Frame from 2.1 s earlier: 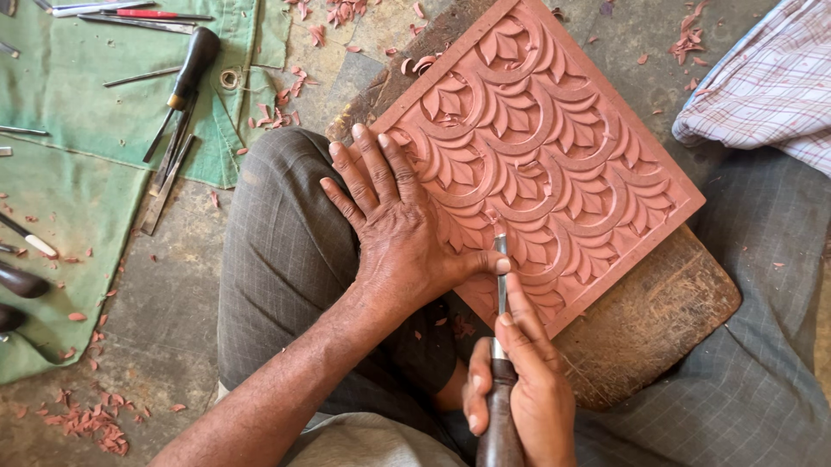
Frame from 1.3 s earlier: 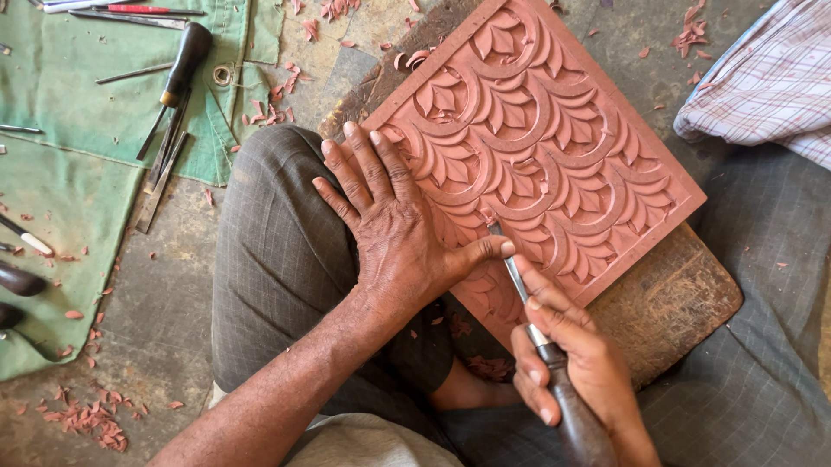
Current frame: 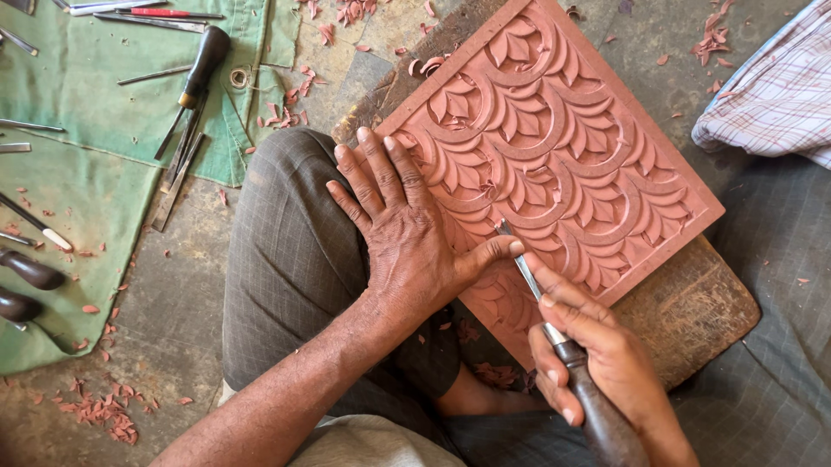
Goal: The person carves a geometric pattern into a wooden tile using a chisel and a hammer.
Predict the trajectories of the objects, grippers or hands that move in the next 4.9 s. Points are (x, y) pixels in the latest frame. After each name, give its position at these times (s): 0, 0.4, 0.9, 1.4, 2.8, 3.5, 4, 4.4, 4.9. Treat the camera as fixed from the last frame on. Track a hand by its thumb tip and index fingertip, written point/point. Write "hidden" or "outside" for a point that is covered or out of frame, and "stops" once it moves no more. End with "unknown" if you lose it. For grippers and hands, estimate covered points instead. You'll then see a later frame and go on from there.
chisel with dark wooden handle: (565, 348) (576, 328) (583, 334) (608, 342) (580, 323) (590, 317) (589, 362) (531, 357) (563, 343)
left hand: (517, 245)/(387, 139) (514, 239)/(384, 140) (514, 241)/(382, 139) (514, 267)/(381, 139) (509, 237)/(378, 141) (511, 235)/(380, 138) (512, 269)/(378, 139) (515, 261)/(378, 142) (512, 248)/(376, 139)
right hand: (553, 307)/(522, 260) (557, 289)/(520, 247) (561, 291)/(525, 249) (583, 289)/(541, 238) (558, 281)/(524, 246) (563, 273)/(524, 239) (595, 316)/(557, 262) (532, 319)/(515, 269) (546, 297)/(515, 255)

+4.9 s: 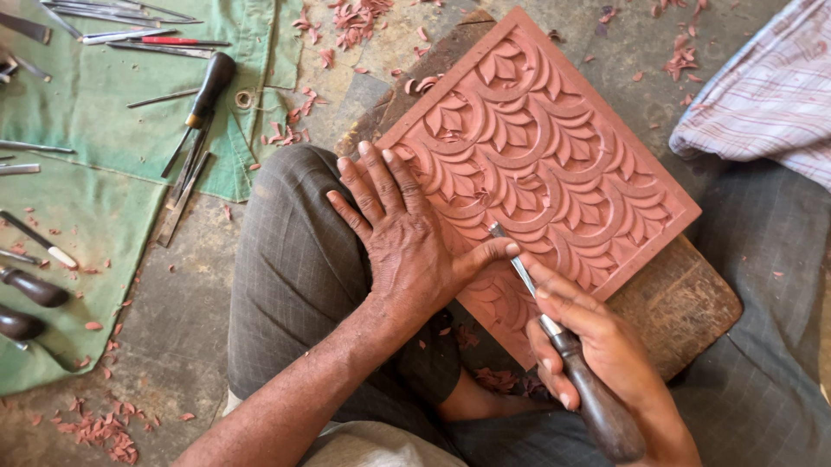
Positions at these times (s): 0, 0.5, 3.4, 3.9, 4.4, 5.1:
carved reddish square wooden tile: (525, 187) (522, 204) (553, 235) (540, 226) (548, 216) (562, 230)
chisel with dark wooden handle: (562, 340) (625, 337) hidden hidden hidden hidden
left hand: (511, 251)/(384, 155) (495, 242)/(374, 154) (527, 351)/(472, 238) (570, 292)/(515, 162) (534, 428)/(518, 402) (553, 415)/(554, 354)
right hand: (544, 295)/(513, 260) (624, 302)/(591, 247) unknown

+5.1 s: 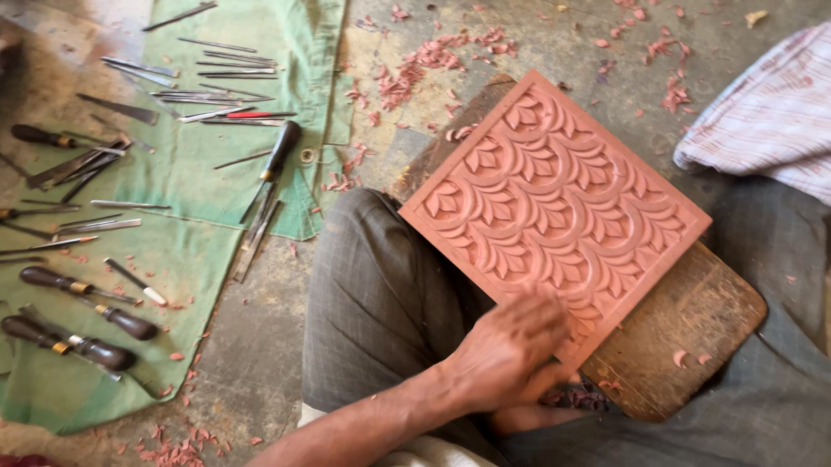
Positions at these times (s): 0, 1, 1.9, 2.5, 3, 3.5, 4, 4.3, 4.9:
carved reddish square wooden tile: (554, 217) (548, 201) (548, 202) (538, 201) (542, 194) (547, 191) (546, 191) (545, 189) (548, 195)
chisel with dark wooden handle: hidden outside outside (735, 410) (551, 317) (544, 317) (548, 310) (554, 311) (540, 318)
left hand: (571, 382)/(564, 328) (531, 392)/(535, 327) (577, 388)/(600, 320) (531, 301)/(507, 224) (554, 251)/(460, 146) (552, 250)/(463, 146) (551, 246)/(464, 146) (555, 237)/(463, 144) (550, 250)/(465, 149)
right hand: outside/(803, 440) outside outside (755, 391)/(786, 353) (569, 282)/(553, 249) (559, 285)/(548, 252) (564, 274)/(550, 245) (563, 274)/(554, 245) (556, 286)/(546, 253)

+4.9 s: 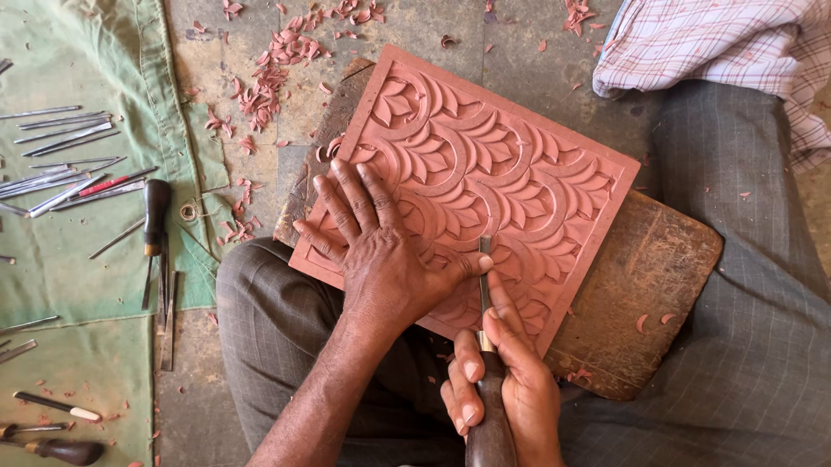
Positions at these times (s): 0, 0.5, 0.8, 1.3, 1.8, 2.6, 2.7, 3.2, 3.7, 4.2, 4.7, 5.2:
carved reddish square wooden tile: (465, 209) (463, 209) (466, 207) (462, 209) (461, 209) (417, 219) (425, 231) (489, 219) (474, 217) (468, 218) (458, 219) (455, 222)
chisel with dark wooden handle: (490, 355) (492, 350) (494, 351) (483, 348) (487, 346) (491, 331) (459, 321) (546, 368) (493, 359) (493, 352) (538, 342) (555, 340)
left hand: (487, 265)/(356, 171) (487, 266)/(356, 172) (487, 266)/(358, 171) (484, 261)/(356, 172) (486, 258)/(356, 170) (536, 277)/(402, 179) (557, 293)/(422, 186) (496, 261)/(354, 163) (506, 271)/(366, 165) (498, 260)/(358, 165) (505, 248)/(353, 164) (507, 246)/(350, 165)
right hand: (497, 316)/(485, 267) (500, 311)/(484, 263) (505, 312)/(487, 262) (495, 307)/(481, 260) (496, 305)/(487, 257) (485, 299)/(453, 244) (457, 285)/(431, 232) (550, 327)/(540, 268) (506, 322)/(502, 268) (502, 311)/(498, 260) (526, 310)/(508, 256) (538, 299)/(515, 242)

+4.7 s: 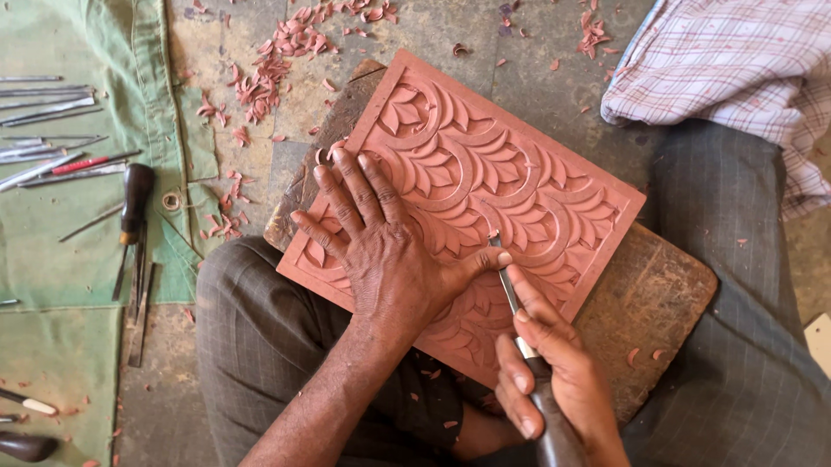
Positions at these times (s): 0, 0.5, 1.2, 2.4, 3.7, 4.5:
carved reddish square wooden tile: (461, 227) (460, 230) (459, 229) (459, 226) (446, 236) (450, 235)
chisel with dark wooden handle: (532, 355) (550, 354) (492, 364) (603, 297) (556, 346) (601, 304)
left hand: (505, 260)/(359, 162) (509, 257)/(355, 162) (504, 265)/(363, 168) (504, 247)/(350, 162) (508, 253)/(344, 172) (511, 262)/(349, 171)
right hand: (523, 323)/(504, 268) (538, 313)/(514, 254) (501, 324)/(501, 275) (581, 263)/(538, 210) (539, 312)/(507, 261) (575, 263)/(527, 212)

